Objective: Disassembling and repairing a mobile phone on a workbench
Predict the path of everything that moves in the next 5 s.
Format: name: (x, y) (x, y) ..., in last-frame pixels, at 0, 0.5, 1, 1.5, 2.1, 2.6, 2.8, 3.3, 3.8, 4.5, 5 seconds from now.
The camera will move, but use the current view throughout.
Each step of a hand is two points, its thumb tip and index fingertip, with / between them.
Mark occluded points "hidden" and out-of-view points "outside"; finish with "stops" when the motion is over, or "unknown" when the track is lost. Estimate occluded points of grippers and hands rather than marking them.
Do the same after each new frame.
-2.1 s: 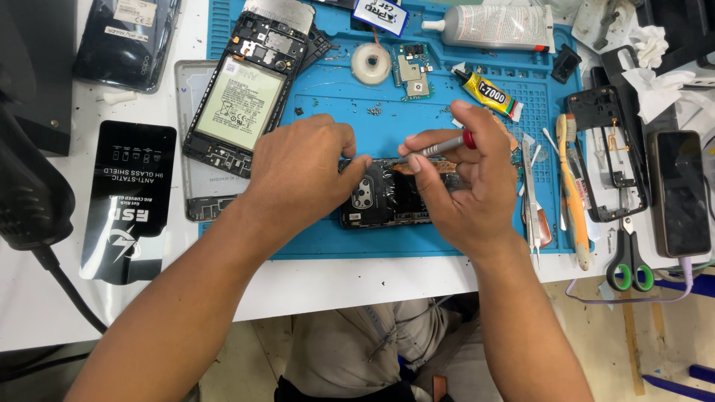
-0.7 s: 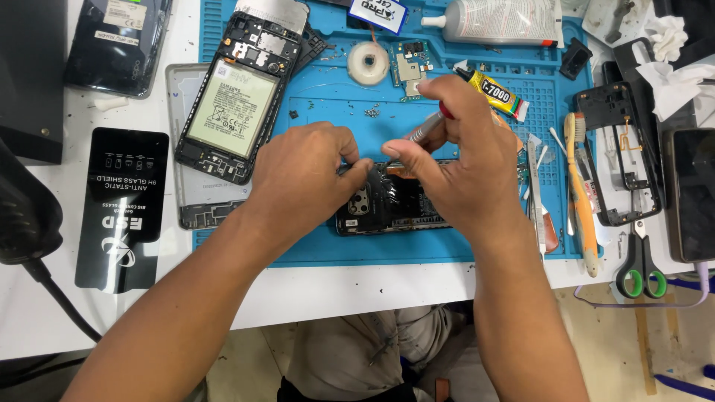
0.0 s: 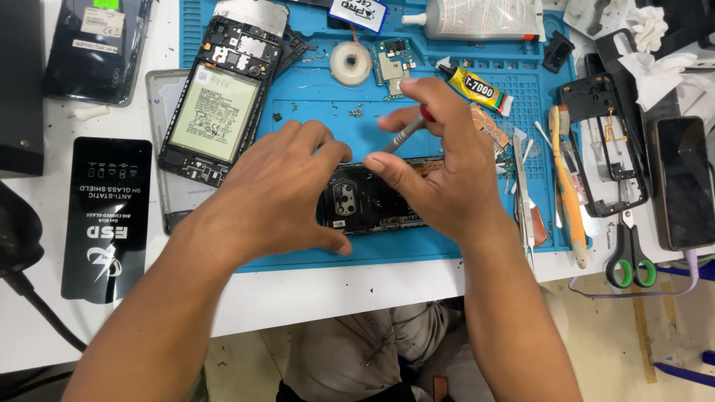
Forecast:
silver screwdriver with red cap: (407, 133) (412, 131) (440, 118) (444, 123) (442, 120) (436, 117) (436, 116) (443, 116) (448, 115) (444, 115) (405, 136)
left hand: (344, 258)/(345, 159) (343, 245)/(341, 170) (361, 242)/(367, 167) (378, 174)/(369, 156) (369, 154)/(371, 155) (367, 153)/(370, 161) (363, 151)/(367, 161) (356, 142)/(360, 161) (358, 140)/(361, 159) (358, 143)/(366, 155) (312, 108)/(335, 107)
right hand: (370, 160)/(407, 91) (379, 149)/(421, 80) (407, 123)/(477, 57) (407, 120)/(472, 72) (407, 118)/(468, 74) (407, 123)/(471, 61) (407, 120)/(474, 62) (419, 113)/(489, 61) (428, 110)/(498, 64) (423, 113)/(495, 62) (377, 144)/(429, 82)

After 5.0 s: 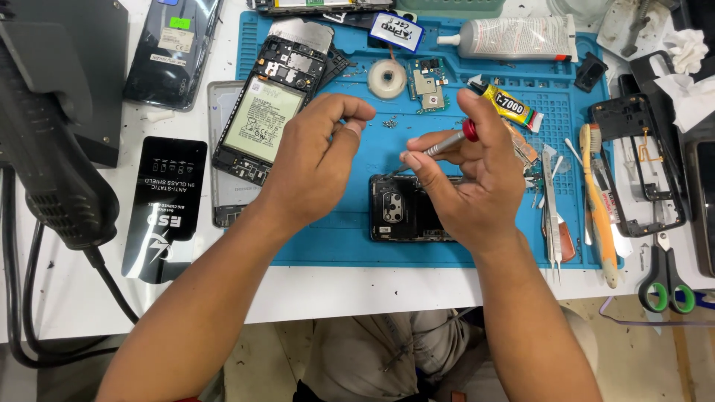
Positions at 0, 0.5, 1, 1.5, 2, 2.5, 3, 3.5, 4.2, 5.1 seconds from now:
silver screwdriver with red cap: (438, 147) (425, 150) (419, 146) (422, 145) (421, 147) (421, 146) (423, 147) (430, 142) (451, 133) (459, 131)
left hand: (353, 119)/(374, 120) (354, 125)/(373, 124) (338, 116)/(357, 111) (336, 117)/(358, 115) (339, 120)/(361, 117) (343, 120)/(365, 118) (350, 130)/(368, 121) (372, 162)/(386, 156) (375, 159)/(381, 168) (378, 147)/(384, 161)
right hand: (411, 155)/(464, 99) (398, 159)/(437, 108) (397, 163)/(425, 112) (400, 156)/(431, 111) (393, 164)/(426, 111) (404, 157)/(430, 105) (395, 163)/(426, 113) (412, 155)/(448, 96) (431, 140)/(487, 83) (443, 137)/(508, 86)

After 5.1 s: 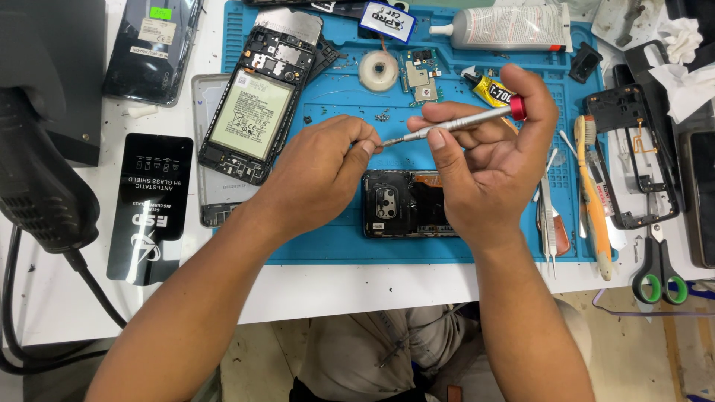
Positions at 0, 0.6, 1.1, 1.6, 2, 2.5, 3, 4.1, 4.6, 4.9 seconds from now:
silver screwdriver with red cap: (451, 125) (451, 132) (437, 139) (425, 140) (426, 141) (428, 145) (424, 140) (428, 136) (425, 139) (425, 133)
left hand: (368, 143)/(375, 157) (357, 138)/(376, 135) (357, 138)/(374, 135) stops
right hand: (434, 131)/(501, 78) (431, 137)/(487, 77) (417, 147)/(459, 86) (408, 161)/(439, 90) (413, 155)/(433, 99) (398, 166)/(433, 114) (413, 150)/(435, 94) (408, 152)/(437, 95) (406, 156)/(432, 95) (405, 151)/(434, 86)

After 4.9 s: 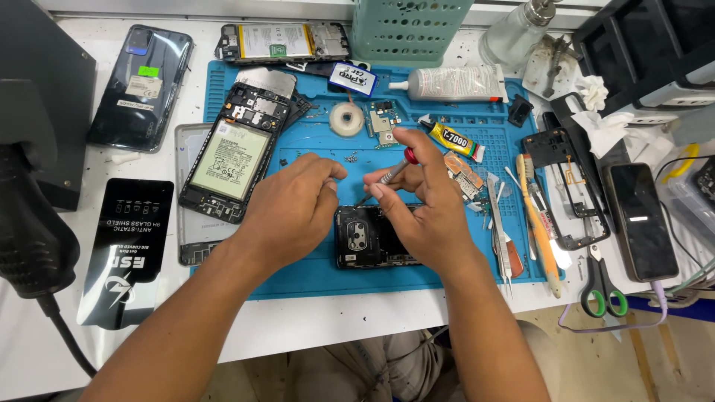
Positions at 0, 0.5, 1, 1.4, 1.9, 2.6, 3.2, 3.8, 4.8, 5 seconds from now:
silver screwdriver with red cap: (390, 174) (390, 178) (390, 178) (384, 182) (386, 181) (385, 182) (381, 183) (369, 176) (377, 188) (379, 191)
left hand: (329, 183)/(342, 177) (326, 184)/(339, 178) (325, 185)/(338, 180) (363, 206)/(368, 189) (365, 202)/(374, 192) (363, 202)/(369, 194) (366, 204)/(372, 195) (364, 203)/(367, 193) (365, 207)/(367, 203) (366, 208)/(369, 206)
right hand: (374, 190)/(395, 136) (376, 191)/(396, 135) (378, 192)/(396, 132) (377, 193)/(395, 131) (378, 192)/(395, 135) (374, 191)/(393, 136) (372, 191)/(387, 139) (433, 339)/(432, 330) (385, 378)/outside outside

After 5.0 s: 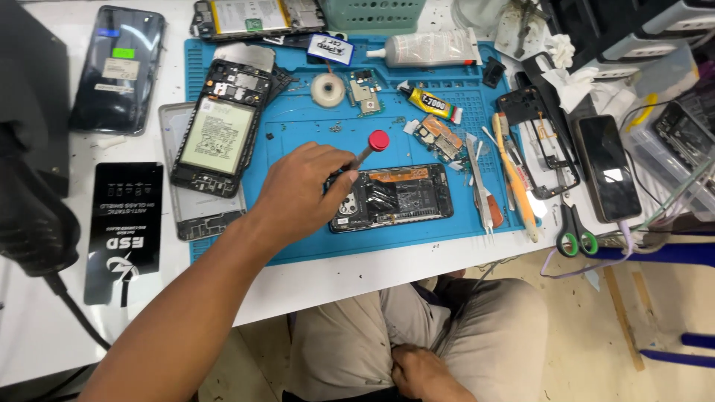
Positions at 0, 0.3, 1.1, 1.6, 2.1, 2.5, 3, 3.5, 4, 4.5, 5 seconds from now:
silver screwdriver with red cap: (363, 157) (356, 161) (347, 171) (343, 168) (342, 166) (346, 169) (344, 165) (337, 170) (343, 184) (350, 180) (340, 163)
left hand: (352, 174)/(354, 173) (351, 175)/(353, 163) (350, 179)/(351, 170) (350, 177)/(353, 173) (349, 177)/(351, 176) (350, 179)/(350, 174) (350, 179)/(348, 176) (343, 182)/(345, 174) (346, 188)/(345, 175) (349, 183)/(351, 171) (343, 177)/(343, 169)
right hand: (396, 368)/(399, 365) (401, 393)/(401, 373) (411, 380)/(391, 343) (388, 351)/(387, 348) (392, 357)/(398, 370) (406, 392)/(413, 396) outside/(495, 393) (509, 378)/(503, 378) (529, 327)/(514, 317) (508, 276)/(504, 272) (477, 313)/(474, 308)

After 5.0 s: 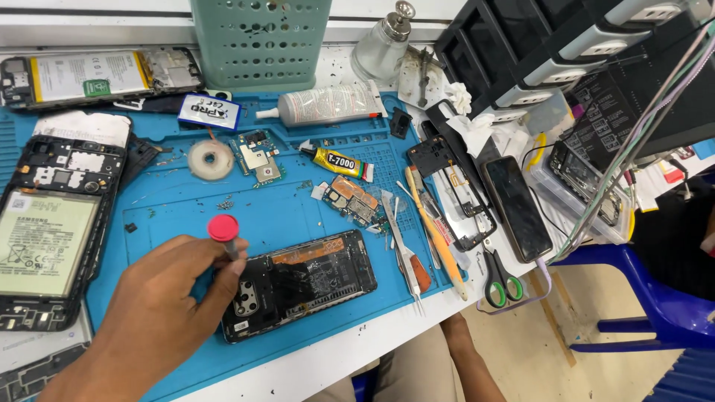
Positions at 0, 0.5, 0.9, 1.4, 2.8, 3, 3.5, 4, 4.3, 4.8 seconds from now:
silver screwdriver with red cap: (231, 249) (216, 246) (230, 244) (227, 237) (225, 241) (223, 247) (228, 255) stops
left hand: (236, 267)/(236, 255) (226, 267)/(221, 269) (232, 262)/(229, 249) (233, 261)/(236, 249) (232, 260)/(236, 245) (229, 263)/(234, 256) (232, 268)/(233, 269) (234, 265)/(232, 259) stops
right hand: (422, 363)/(419, 356) (439, 346)/(438, 340) (436, 344)/(435, 336) (420, 331)/(419, 323) (434, 319)/(435, 308) (441, 330)/(442, 317) (422, 264)/(417, 246) (366, 228)/(358, 205) (363, 231)/(355, 205) (371, 229)/(366, 209)

